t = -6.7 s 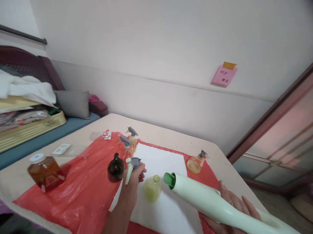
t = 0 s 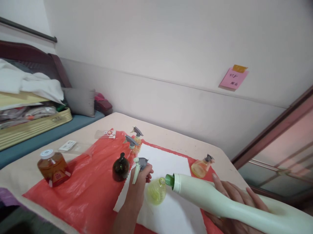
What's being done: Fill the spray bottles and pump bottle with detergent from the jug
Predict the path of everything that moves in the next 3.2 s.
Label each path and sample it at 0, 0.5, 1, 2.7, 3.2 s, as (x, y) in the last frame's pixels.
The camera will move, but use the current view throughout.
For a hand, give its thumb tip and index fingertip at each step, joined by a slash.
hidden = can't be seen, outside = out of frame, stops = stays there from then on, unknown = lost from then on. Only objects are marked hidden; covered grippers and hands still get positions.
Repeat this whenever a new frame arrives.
pale green detergent jug: hidden (209, 194) (186, 166) stops
ribbed yellow-green spray bottle: (156, 191) (156, 191) (156, 191) (168, 189) (172, 191)
grey and mint spray head: (139, 165) (139, 164) (137, 163) (134, 170) (142, 165)

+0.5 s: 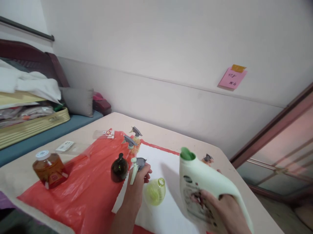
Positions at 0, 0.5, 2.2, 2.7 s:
pale green detergent jug: (208, 195) (185, 166) stops
ribbed yellow-green spray bottle: (156, 192) (156, 192) (167, 190) (171, 192)
grey and mint spray head: (137, 165) (135, 164) (132, 171) (140, 166)
right hand: (202, 187)/(206, 182) (187, 170)/(190, 165) (163, 207)/(165, 181) (162, 210)/(167, 184)

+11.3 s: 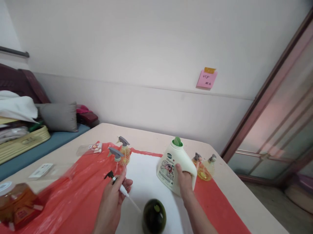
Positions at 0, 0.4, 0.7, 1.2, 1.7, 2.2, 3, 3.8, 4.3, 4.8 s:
pale green detergent jug: (176, 168) (197, 186) (227, 208) (234, 214) (234, 214) (236, 214) (235, 212) (236, 212) (238, 214) (241, 215)
black and white pump head: (116, 181) (119, 180) (123, 182) stops
left hand: (126, 171)/(125, 175) (128, 171)/(127, 176) (133, 173)/(130, 179) (136, 175)/(132, 180) stops
right hand: (179, 162)/(182, 160) (191, 181)/(208, 166) (205, 212)/(211, 178) (203, 218)/(204, 184) (204, 213)/(198, 189) (200, 215)/(199, 187) (204, 213)/(198, 189) (207, 213)/(198, 191) (213, 213)/(201, 188) (216, 214)/(202, 192)

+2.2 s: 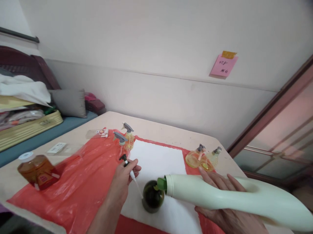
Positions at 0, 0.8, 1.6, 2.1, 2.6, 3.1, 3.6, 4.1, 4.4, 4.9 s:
right hand: (197, 197)/(199, 173) (201, 196)/(198, 174) (204, 196)/(197, 176) (210, 197)/(200, 174) (213, 197)/(202, 178) (221, 198)/(204, 178) (206, 194)/(202, 171) (216, 197)/(201, 177) (218, 197)/(201, 177) (215, 197)/(201, 176)

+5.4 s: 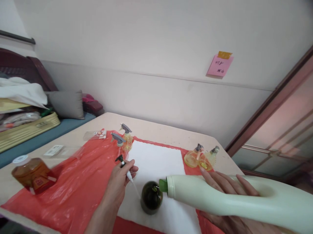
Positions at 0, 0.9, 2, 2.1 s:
pale green detergent jug: (235, 199) (220, 194) (178, 164) (175, 163)
right hand: (208, 198)/(199, 175) (197, 197)/(202, 172) unknown

